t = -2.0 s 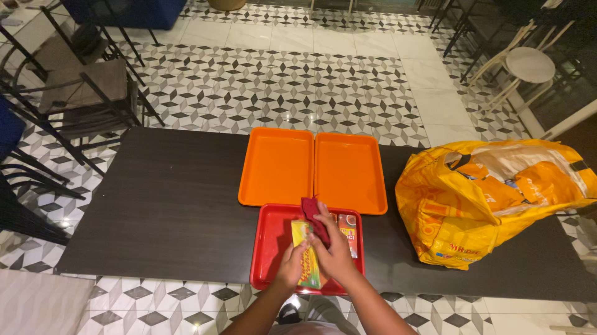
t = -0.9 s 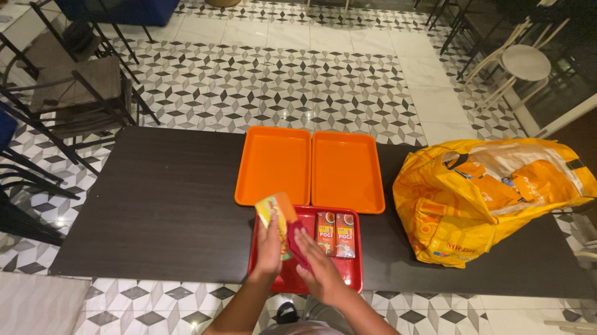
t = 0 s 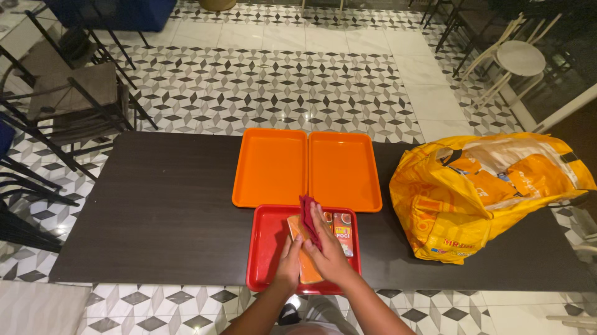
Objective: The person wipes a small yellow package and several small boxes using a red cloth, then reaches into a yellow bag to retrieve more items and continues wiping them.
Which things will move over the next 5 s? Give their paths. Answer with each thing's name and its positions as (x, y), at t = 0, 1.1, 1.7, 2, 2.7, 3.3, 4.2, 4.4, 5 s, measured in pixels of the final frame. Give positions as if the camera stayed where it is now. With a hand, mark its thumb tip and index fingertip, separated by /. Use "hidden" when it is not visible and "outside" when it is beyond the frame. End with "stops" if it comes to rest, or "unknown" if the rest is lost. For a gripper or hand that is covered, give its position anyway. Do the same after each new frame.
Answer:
yellow tea box: (305, 251) (288, 235) (277, 227) (306, 251) (306, 246) (301, 247) (297, 235) (283, 226) (305, 245)
dark red cloth: (310, 221) (309, 243) (296, 251) (314, 218) (315, 222) (307, 223) (322, 241) (312, 258) (316, 231)
left hand: (296, 235)/(299, 225) (264, 224)/(276, 215) (266, 221)/(265, 208) (300, 237)/(298, 227) (293, 231)/(301, 221) (295, 230)/(296, 221) (277, 222)/(294, 214) (264, 215)/(276, 207) (315, 252)/(300, 229)
right hand: (306, 243)/(313, 208) (307, 263)/(303, 234) (298, 277)/(297, 239) (313, 238)/(317, 207) (318, 241)/(317, 213) (306, 244)/(308, 214) (324, 250)/(313, 246) (319, 259)/(313, 266) (319, 243)/(313, 219)

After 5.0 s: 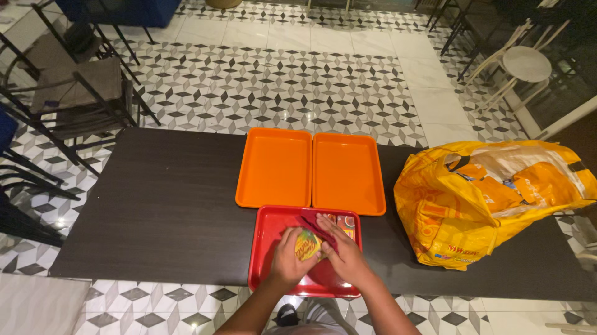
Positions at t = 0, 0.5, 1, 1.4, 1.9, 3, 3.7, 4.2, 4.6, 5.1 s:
yellow tea box: (307, 246) (301, 246) (298, 250) (289, 234) (303, 255) (309, 266) (311, 259) (306, 261) (281, 222) (295, 228)
dark red cloth: (319, 233) (314, 233) (309, 234) (311, 239) (327, 248) (315, 242) (322, 235) (317, 233) (299, 256) (305, 236)
left hand: (317, 253)/(303, 229) (311, 249)/(303, 229) (296, 232)/(291, 221) (277, 226)/(273, 220) (285, 231)/(284, 218) (312, 263)/(319, 247) (311, 258)/(309, 243) (309, 250)/(308, 233) (267, 218)/(272, 207) (288, 223)/(294, 213)
right hand: (321, 244)/(316, 220) (320, 254)/(314, 224) (320, 265)/(311, 228) (310, 266)/(310, 237) (333, 264)/(327, 236) (334, 261)/(319, 232) (328, 252)/(321, 228) (336, 260)/(320, 227) (308, 285)/(303, 248) (301, 268)/(314, 225)

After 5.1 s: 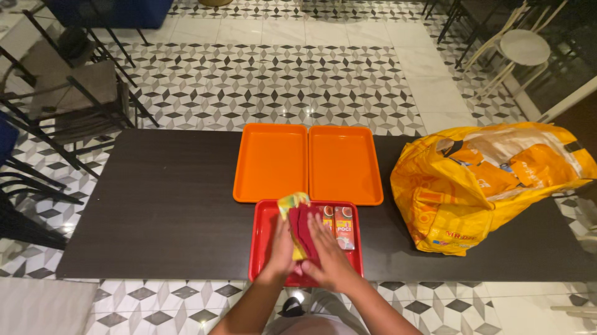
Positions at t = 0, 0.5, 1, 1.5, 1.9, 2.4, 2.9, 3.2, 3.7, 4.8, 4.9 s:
yellow tea box: (294, 221) (306, 246) (299, 232) (283, 217) (291, 225) (307, 250) (300, 225) (316, 246) (291, 231) (311, 244) (298, 233)
dark red cloth: (304, 229) (311, 217) (308, 221) (301, 246) (298, 238) (309, 223) (327, 238) (325, 218) (307, 239) (322, 228) (319, 242)
left hand: (287, 217)/(293, 207) (302, 231)/(300, 221) (297, 222)/(302, 210) (275, 214)/(277, 202) (290, 226)/(292, 217) (301, 237)/(298, 229) (303, 226)/(291, 209) (313, 243)/(310, 228) (287, 222)/(297, 218) (308, 230)/(307, 220) (295, 222)/(294, 216)
right hand: (301, 261)/(312, 218) (305, 246)/(319, 206) (300, 257)/(313, 212) (296, 279)/(304, 232) (297, 275)/(304, 225) (306, 265)/(314, 215) (316, 266)/(318, 233) (319, 241)/(323, 208) (305, 276)/(309, 226) (321, 246)/(320, 225) (318, 258)/(317, 235)

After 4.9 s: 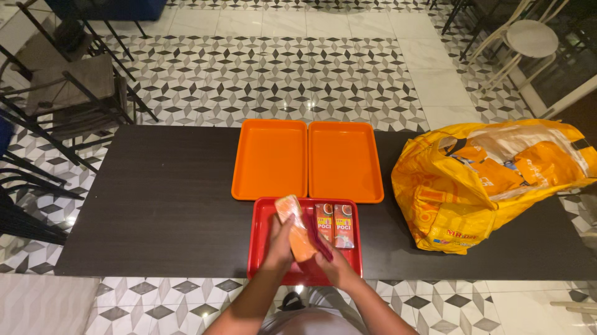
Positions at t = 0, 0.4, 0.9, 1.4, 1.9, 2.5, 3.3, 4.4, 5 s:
yellow tea box: (296, 228) (306, 233) (289, 214) (299, 223) (300, 220) (281, 220) (309, 213) (324, 211) (305, 214)
dark red cloth: (316, 237) (313, 217) (302, 240) (326, 234) (321, 251) (388, 230) (373, 228) stops
left hand: (293, 217)/(292, 210) (299, 222)/(300, 214) (281, 211)/(292, 206) (283, 212)/(289, 201) (299, 222)/(285, 203) (265, 209)/(276, 203) (304, 216)/(295, 198) (295, 216)/(293, 204) (298, 215)/(293, 203)
right hand: (315, 254)/(315, 230) (314, 237)/(317, 206) (303, 264)/(308, 225) (328, 240)/(319, 231) (337, 235)/(314, 232) (398, 227)/(396, 220) (319, 233)/(319, 214) (336, 227)/(349, 206) (309, 247)/(309, 240)

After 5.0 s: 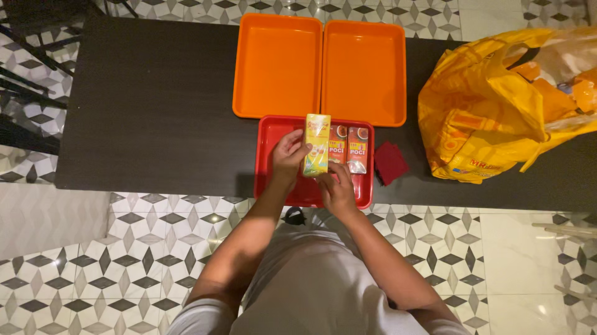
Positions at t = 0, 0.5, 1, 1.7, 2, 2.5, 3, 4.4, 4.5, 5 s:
yellow tea box: (316, 145) (307, 130) (311, 134) (316, 139) (317, 140) (319, 139) (331, 137) stops
dark red cloth: (390, 162) (390, 162) (390, 162) (390, 162) (390, 162) (390, 162) (390, 162) (375, 165) (376, 168) (546, 71)
yellow shopping bag: (506, 104) (506, 104) (506, 104) (506, 104) (506, 104) (506, 104) (506, 104) (506, 104) (506, 104) (485, 64)
left hand: (308, 145)/(302, 131) (303, 142)/(304, 135) (306, 143)/(307, 136) (315, 145)/(306, 134) (315, 149)/(308, 135) (324, 168)/(314, 139) (324, 172)/(319, 142) (345, 156)/(339, 141) (356, 148)/(354, 134) (479, 79)/(477, 66)
right hand: (321, 181)/(321, 174) (320, 172)/(318, 165) (315, 174)/(314, 164) (327, 172)/(330, 150) (331, 171)/(328, 155) (337, 173)/(340, 153) (342, 171)/(343, 153) (378, 172)/(380, 162) (382, 172)/(384, 161) (539, 87)/(560, 74)

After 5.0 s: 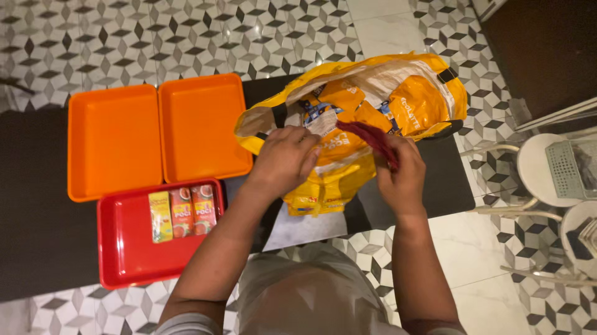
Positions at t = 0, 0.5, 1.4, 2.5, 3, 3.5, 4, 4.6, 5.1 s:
dark red cloth: (371, 140) (363, 159) (466, 102) (434, 132) (431, 122) (430, 122) (432, 123) (442, 122) (495, 114)
yellow shopping bag: (350, 130) (380, 124) (400, 135) (413, 151) (412, 146) (413, 147) (417, 151) (425, 151) (448, 145)
orange drink sachet pack: (341, 119) (341, 119) (403, 121) (430, 120) (418, 122) (419, 125) (420, 130) (431, 134) (443, 124)
orange drink sachet pack: (417, 104) (417, 104) (491, 93) (494, 115) (489, 110) (489, 113) (491, 121) (501, 122) hidden
light green tea box: hidden hidden hidden hidden hidden hidden hidden (398, 135) (419, 123)
left hand: (318, 153)/(316, 143) (327, 160)/(319, 153) (358, 141)/(356, 138) (379, 145)/(375, 135) (369, 142)/(364, 129) (370, 143)/(364, 128) (376, 141)/(369, 123) (400, 147)/(391, 125) (417, 102)/(408, 93)
right hand: (377, 151)/(386, 140) (379, 172)/(373, 154) (474, 117)/(479, 102) (436, 142)/(439, 127) (433, 135)/(435, 119) (433, 133)/(436, 117) (436, 134)/(437, 119) (442, 131)/(446, 119) (493, 121)/(492, 111)

